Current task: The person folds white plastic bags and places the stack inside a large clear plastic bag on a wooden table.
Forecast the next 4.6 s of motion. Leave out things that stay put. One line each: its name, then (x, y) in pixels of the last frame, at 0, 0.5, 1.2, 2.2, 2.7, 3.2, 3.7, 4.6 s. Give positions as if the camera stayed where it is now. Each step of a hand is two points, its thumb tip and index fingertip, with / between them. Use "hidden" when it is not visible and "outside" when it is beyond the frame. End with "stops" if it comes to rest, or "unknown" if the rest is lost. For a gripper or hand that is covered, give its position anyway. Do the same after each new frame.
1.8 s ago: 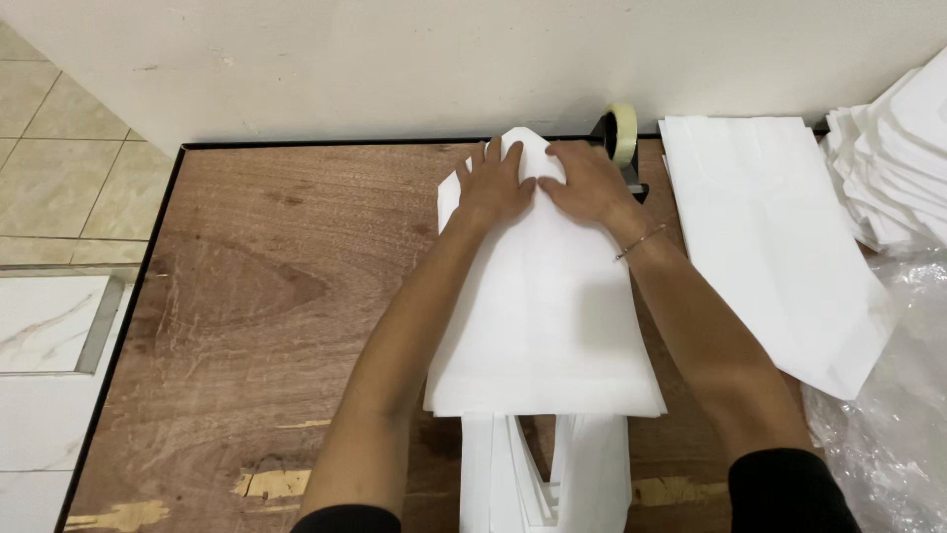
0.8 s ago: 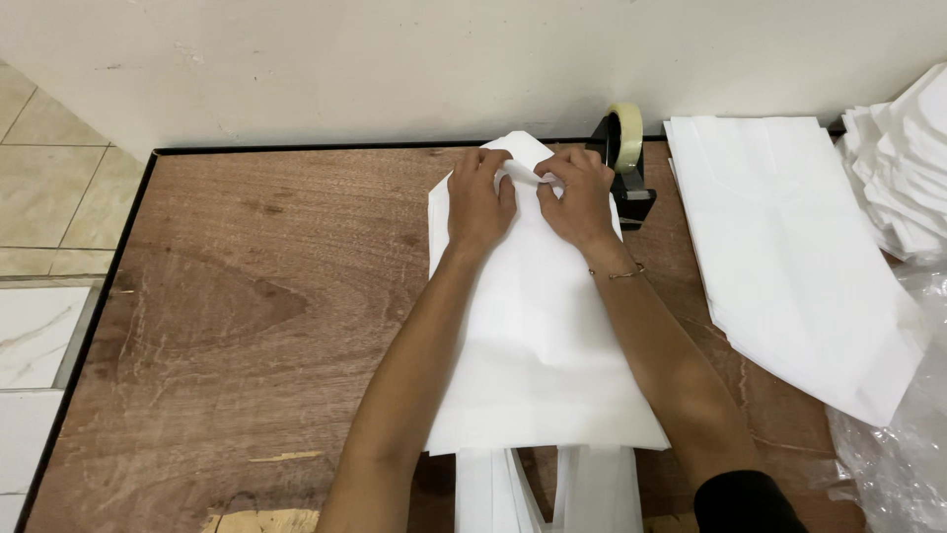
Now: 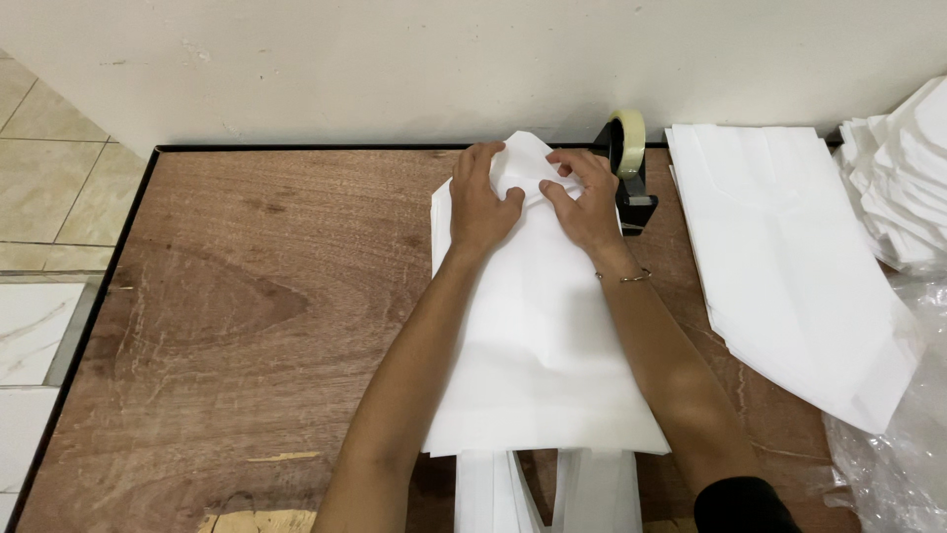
left hand: (511, 192)/(503, 148) (513, 198)/(520, 154) (513, 192)/(513, 167) (514, 185)/(516, 183) (515, 192)/(513, 164) (515, 191)/(510, 156) (514, 190)/(516, 147) (516, 190)/(511, 146)
right hand: (542, 187)/(548, 163) (552, 180)/(553, 187) (559, 180)/(558, 164) (568, 176)/(558, 168) (561, 178)/(559, 166) (561, 178)/(565, 159) (558, 187)/(553, 183) (549, 186)/(550, 163)

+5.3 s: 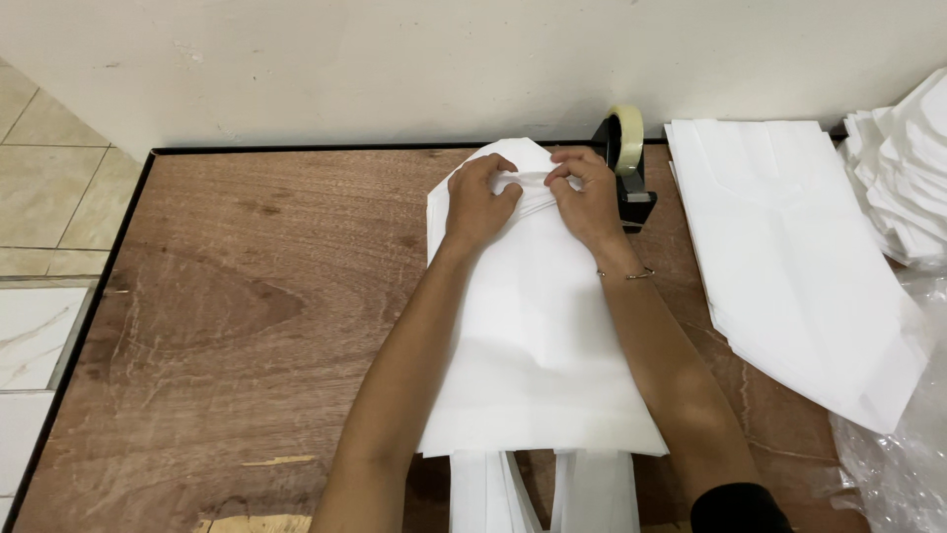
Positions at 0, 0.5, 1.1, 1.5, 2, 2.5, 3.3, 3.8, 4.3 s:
left hand: (513, 189)/(515, 172) (519, 184)/(511, 185) (514, 185)/(511, 152) (514, 184)/(510, 148) (514, 184)/(499, 136) (516, 183)/(514, 175) (515, 184)/(513, 169) (510, 183)/(517, 142) (522, 173)/(510, 191)
right hand: (556, 182)/(544, 182) (557, 174)/(552, 158) (559, 178)/(556, 155) (563, 179)/(550, 152) (564, 178)/(549, 149) (557, 170)/(547, 172) (549, 177)/(560, 158) (551, 182)/(543, 178) (554, 170)/(558, 156)

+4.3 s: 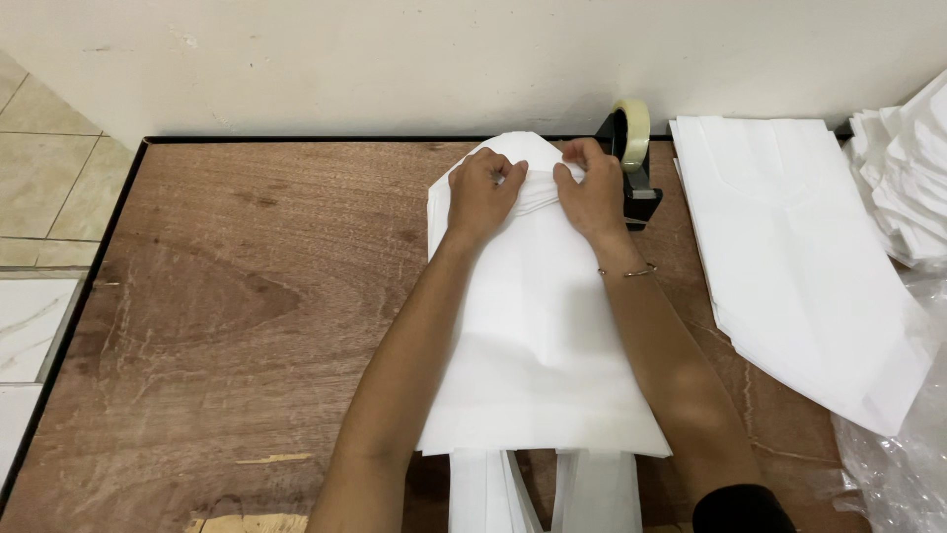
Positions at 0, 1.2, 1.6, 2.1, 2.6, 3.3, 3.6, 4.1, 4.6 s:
left hand: (526, 168)/(514, 187) (522, 176)/(514, 181) (522, 180)/(516, 155) (520, 177)/(518, 157) (519, 177)/(511, 176) (515, 173)/(504, 124) (529, 170)/(517, 176) (515, 179)/(514, 155) (512, 170)/(501, 120)

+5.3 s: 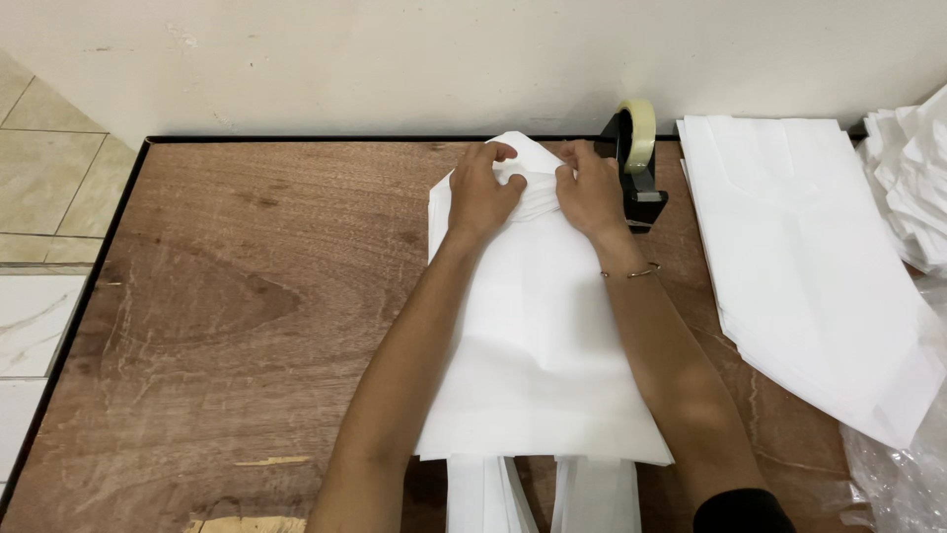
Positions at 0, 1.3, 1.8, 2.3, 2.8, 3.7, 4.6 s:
left hand: (516, 180)/(513, 159) (519, 166)/(514, 182) (515, 176)/(497, 140) (514, 175)/(515, 160) (523, 171)/(510, 184) (518, 175)/(515, 176) (515, 177)/(508, 180)

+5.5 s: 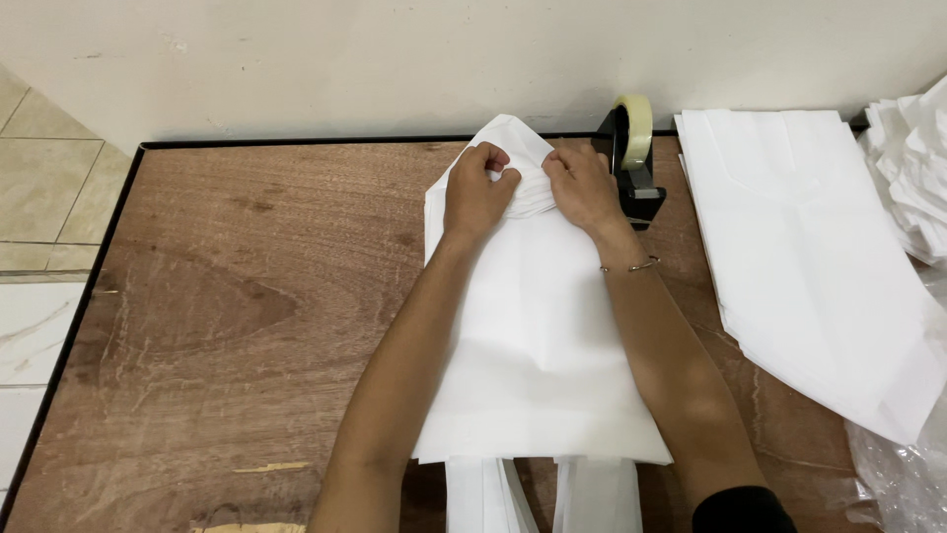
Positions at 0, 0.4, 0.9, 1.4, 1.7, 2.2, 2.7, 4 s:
left hand: (510, 176)/(506, 167) (509, 176)/(498, 150) (509, 172)/(510, 159) (508, 175)/(501, 169) (505, 176)/(501, 153) (503, 169)/(498, 130) (506, 172)/(500, 174) (509, 180)/(510, 177)

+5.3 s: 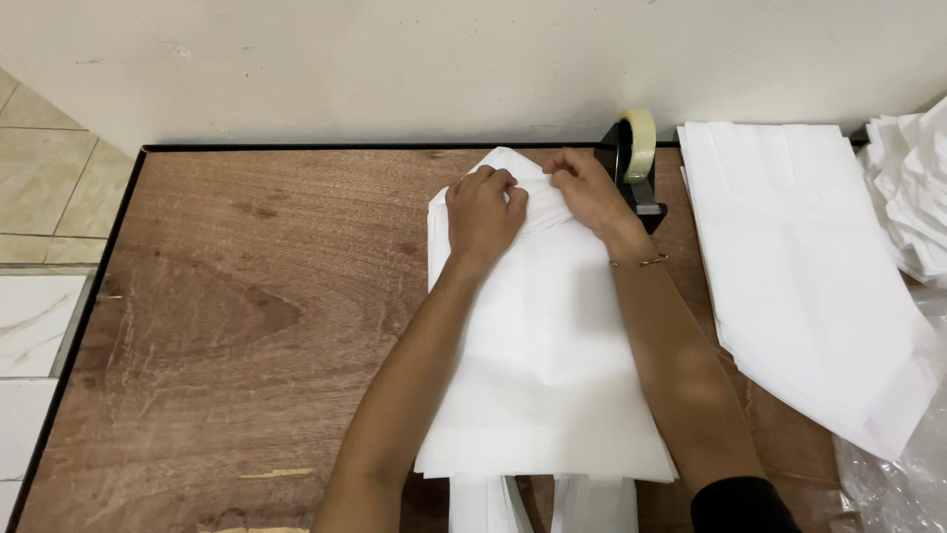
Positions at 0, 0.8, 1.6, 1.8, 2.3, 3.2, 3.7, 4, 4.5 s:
left hand: (514, 193)/(514, 189) (514, 185)/(512, 192) (514, 195)/(515, 191) (515, 197)/(515, 193) (514, 193)/(516, 190) (515, 189)/(517, 182) (511, 180)/(500, 161) (516, 192)/(510, 176) (396, 187)/(386, 160)
right hand: (553, 179)/(541, 171) (548, 178)/(540, 165) (550, 175)/(539, 167) (550, 170)/(536, 179) (550, 174)/(546, 164) (547, 176)/(537, 179) (554, 144)/(570, 127) (531, 186)/(525, 167) (682, 217)/(680, 195)

